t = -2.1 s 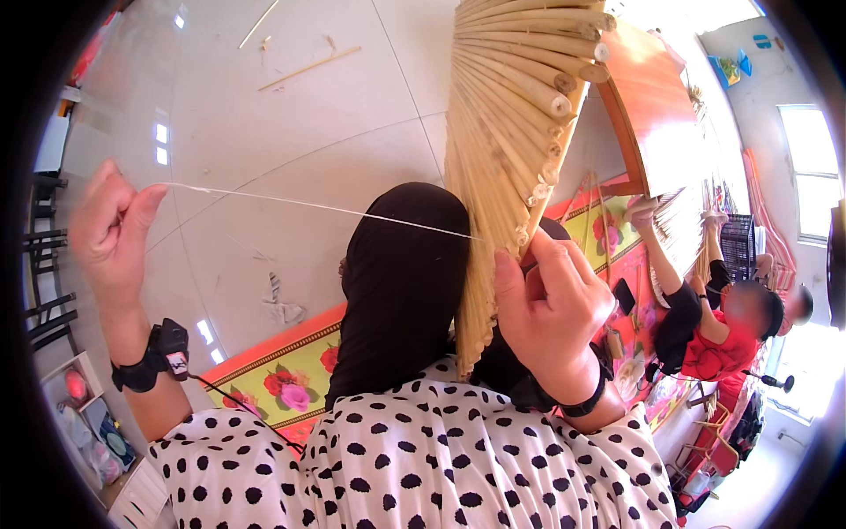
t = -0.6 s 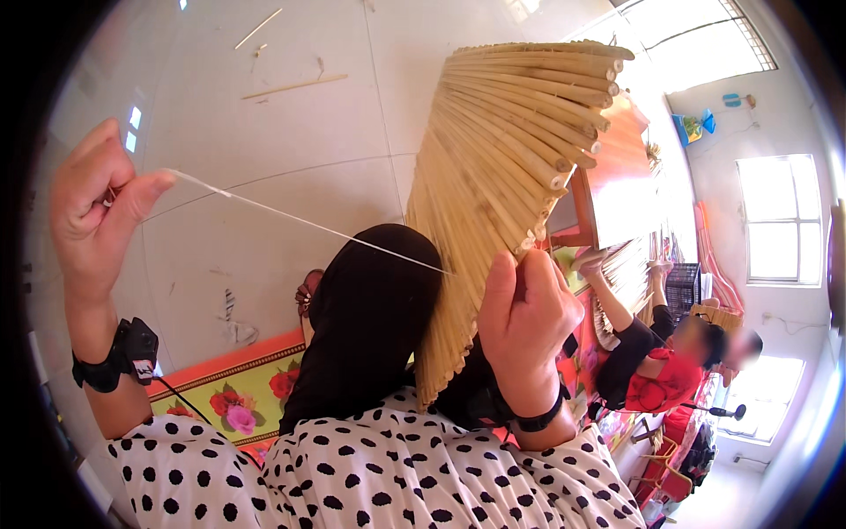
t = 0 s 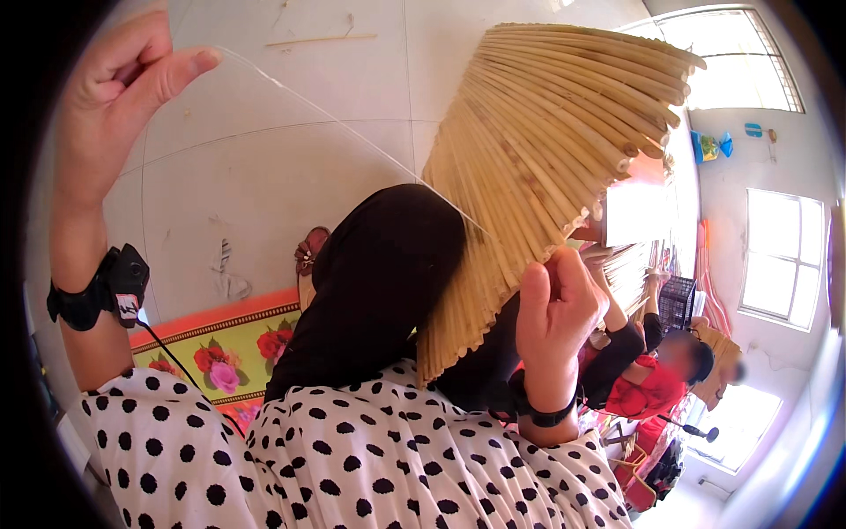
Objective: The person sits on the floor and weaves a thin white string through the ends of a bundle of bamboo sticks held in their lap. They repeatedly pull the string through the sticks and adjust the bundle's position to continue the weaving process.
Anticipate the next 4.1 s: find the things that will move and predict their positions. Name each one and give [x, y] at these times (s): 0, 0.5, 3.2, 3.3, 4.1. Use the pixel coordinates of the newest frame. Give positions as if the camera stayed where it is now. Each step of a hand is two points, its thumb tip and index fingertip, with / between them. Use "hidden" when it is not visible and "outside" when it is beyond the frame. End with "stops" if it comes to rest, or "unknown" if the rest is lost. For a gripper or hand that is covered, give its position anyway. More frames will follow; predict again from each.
thin white string with needle: [354, 134] [361, 147] [447, 252] [437, 223] [517, 263]
left hand: [191, 66]/[127, 89] [204, 76]/[140, 97] unknown
right hand: [526, 259]/[539, 270] [523, 263]/[535, 259] [486, 275]/[524, 245] [495, 281]/[524, 254] [546, 282]/[556, 276]

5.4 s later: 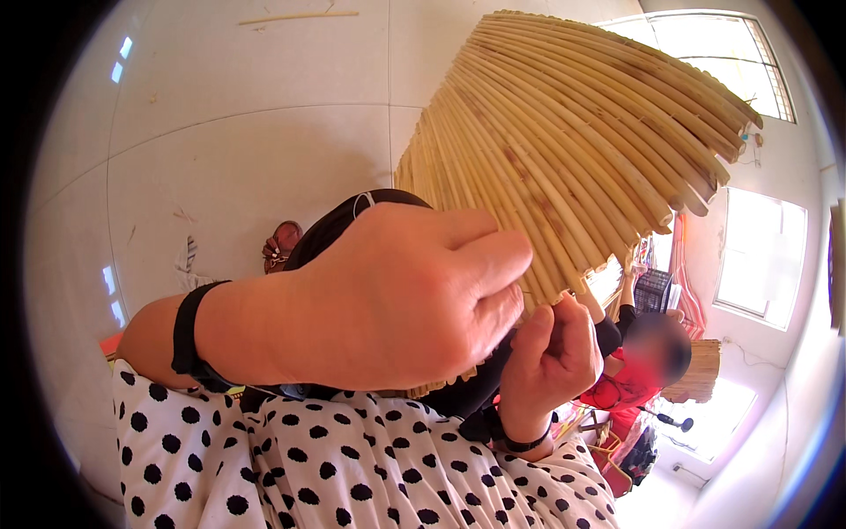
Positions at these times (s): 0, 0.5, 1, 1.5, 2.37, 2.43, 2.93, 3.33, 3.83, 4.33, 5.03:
stitched bamboo stick panel: [542, 172] [534, 171] [506, 118] [516, 124] [524, 116] [523, 113] [518, 112] [512, 110] [494, 117] [458, 112] [508, 159]
thin white string with needle: [526, 296] [495, 277] [387, 235] [355, 221] [354, 234] [354, 233] [372, 241] [354, 253] [308, 257] hidden hidden
left hand: [499, 290]/[471, 297] [462, 272]/[478, 268] [385, 250]/[401, 246] [367, 231]/[392, 230] [375, 237]/[399, 232] [380, 238]/[404, 233] [408, 241]/[423, 239] [395, 243]/[402, 237] [339, 233]/[331, 226] [448, 117]/[377, 36] [542, 430]/[650, 109]
right hand: [530, 305]/[545, 297] [501, 283]/[527, 269] [437, 304]/[490, 268] [432, 315]/[497, 265] [439, 318]/[495, 257] [439, 317]/[494, 257] [438, 311]/[491, 256] [417, 318]/[481, 259] [388, 351]/[455, 262] [374, 383]/[416, 278] [432, 450]/[447, 416]

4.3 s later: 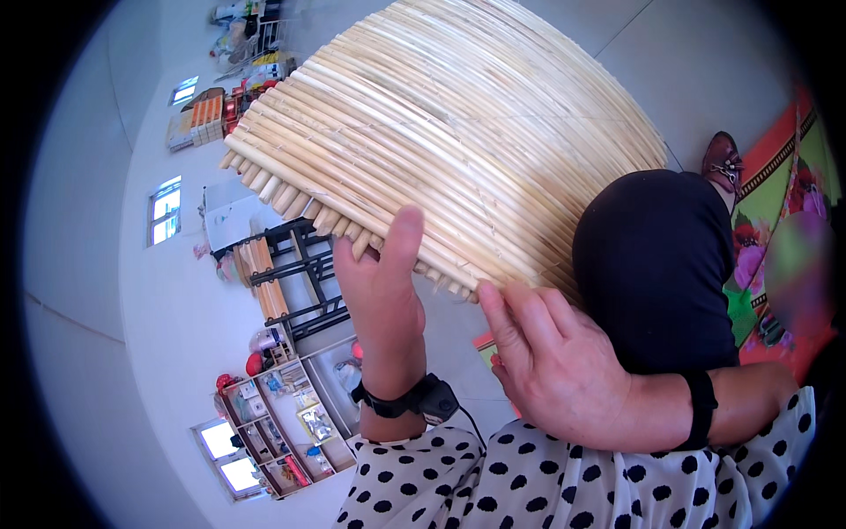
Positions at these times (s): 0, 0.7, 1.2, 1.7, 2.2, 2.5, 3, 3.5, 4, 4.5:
stitched bamboo stick panel: [449, 145] [382, 229] [412, 198] [445, 127] [496, 145] [503, 127] [523, 106] [531, 87] [534, 87] [527, 93]
thin white string with needle: hidden hidden hidden [483, 277] [499, 279] [529, 246] [499, 264] [519, 268] [513, 267] [508, 265]
left hand: [384, 215]/[368, 190] [358, 377]/[286, 306] [390, 276]/[346, 246] [423, 173]/[397, 136] [498, 246]/[477, 245] [504, 254]/[470, 255] [469, 276]/[441, 281] [502, 282]/[474, 277] [492, 279]/[468, 272] [485, 274]/[482, 258]
right hand: [510, 365]/[492, 285] [512, 432]/[472, 394] [530, 395]/[499, 346] [541, 298]/[538, 229] [531, 258]/[573, 267] [548, 246]/[577, 277] [582, 245]/[602, 253] [598, 257]/[626, 251] [599, 261]/[624, 252] [585, 258]/[611, 251]

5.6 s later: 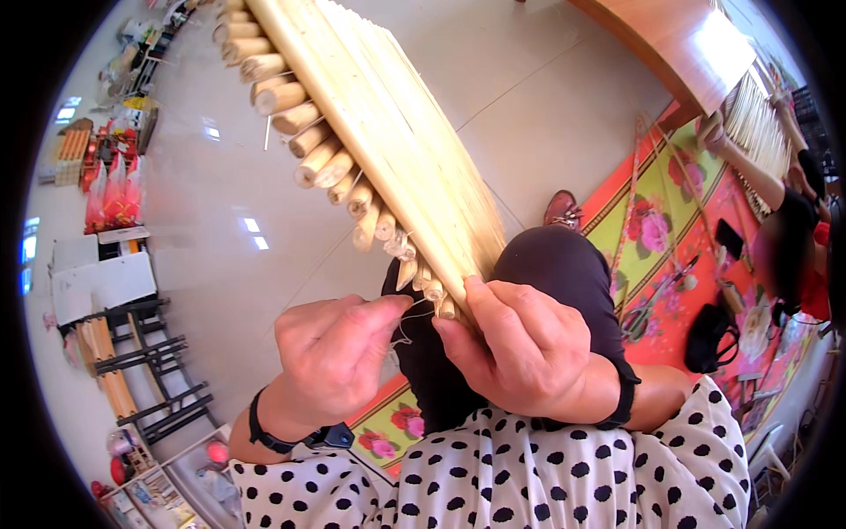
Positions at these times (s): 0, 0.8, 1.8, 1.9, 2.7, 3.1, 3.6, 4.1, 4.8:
stitched bamboo stick panel: [397, 152] [374, 180] [365, 170] [360, 169] [383, 151] [392, 200] [321, 143] [448, 141] [505, 232]
thin white string with needle: [412, 317] [356, 339] [392, 324] [392, 335] [474, 252] [406, 393] stops
left hand: [389, 317]/[400, 302] [336, 328]/[336, 328] [360, 307]/[365, 301] [361, 306]/[366, 302] [373, 287]/[340, 249] [250, 95]/[243, 94] [121, 229]/[115, 216] [285, 357]/[286, 314] [574, 381]/[516, 295]
right hand: [446, 316]/[472, 280] [421, 379]/[424, 328] [415, 316]/[410, 259] [414, 317]/[407, 262] [422, 308]/[420, 245] [418, 344]/[402, 311] [382, 392]/[375, 335] [561, 106]/[555, 106] [508, 136]/[536, 149]

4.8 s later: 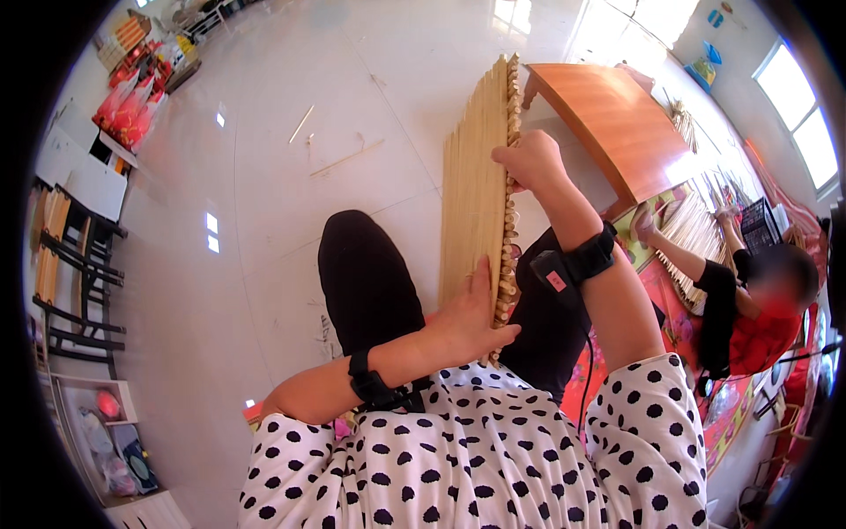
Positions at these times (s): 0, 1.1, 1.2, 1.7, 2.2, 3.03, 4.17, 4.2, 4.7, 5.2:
stitched bamboo stick panel: [482, 205] [455, 188] [458, 205] [469, 202] [479, 198] [473, 197] [486, 173] [483, 171] [472, 169] [456, 175]
thin white string with needle: [447, 187] [447, 187] [447, 187] [447, 187] [444, 187] [441, 187] [425, 219] [422, 218] [432, 216] [432, 209]
left hand: [515, 328]/[478, 257] [527, 255]/[488, 230] [530, 290]/[494, 247] [474, 269]/[469, 246] [471, 208]/[461, 200] [405, 220]/[404, 207] [364, 198]/[361, 199] [369, 206]/[366, 207] [414, 236]/[402, 236] [406, 229]/[375, 227]
right hand: [498, 154]/[510, 168] [491, 185]/[500, 200] [499, 211]/[510, 221] [494, 218]/[520, 227] [491, 214]/[517, 227] [499, 218]/[517, 230] [470, 242]/[490, 211] [469, 242]/[489, 211] [459, 242]/[478, 207] [459, 239]/[472, 216]

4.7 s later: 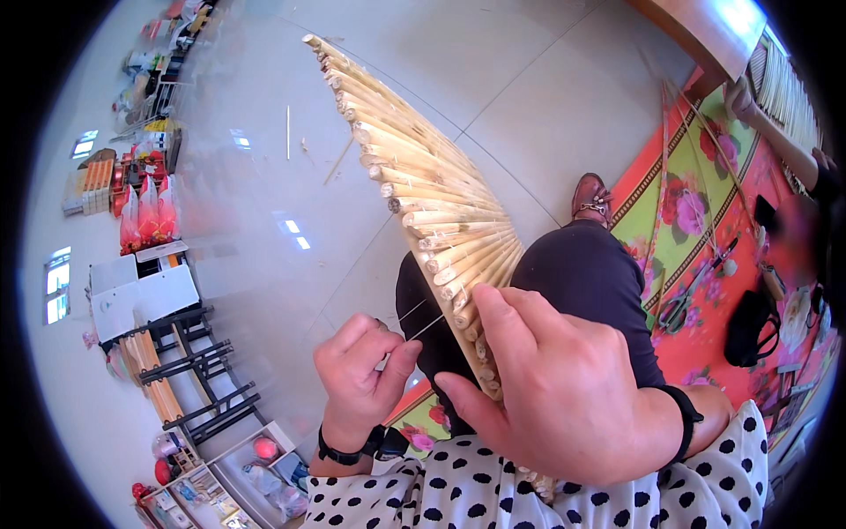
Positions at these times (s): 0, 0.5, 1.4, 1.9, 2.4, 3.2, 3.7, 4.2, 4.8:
stitched bamboo stick panel: [447, 225] [426, 245] [415, 233] [422, 250] [439, 273] [386, 349] stops
thin white string with needle: [423, 323] [419, 333] [415, 333] [420, 328] [430, 316] [348, 334] [400, 334] [438, 285] [414, 330]
left hand: [419, 338]/[402, 348] [399, 351]/[358, 371] [390, 353]/[355, 367] [397, 353]/[358, 370] [406, 337]/[373, 357] [289, 340]/[300, 322] [357, 329]/[349, 319] [411, 274]/[409, 259] [370, 274]/[374, 265]
right hand: [468, 379]/[486, 294] [470, 360]/[483, 306] [457, 348]/[455, 276] [462, 343]/[468, 284] [479, 318]/[501, 296] [409, 345]/[401, 332] [446, 343]/[444, 329] [461, 355]/[459, 341] [467, 416]/[433, 404]

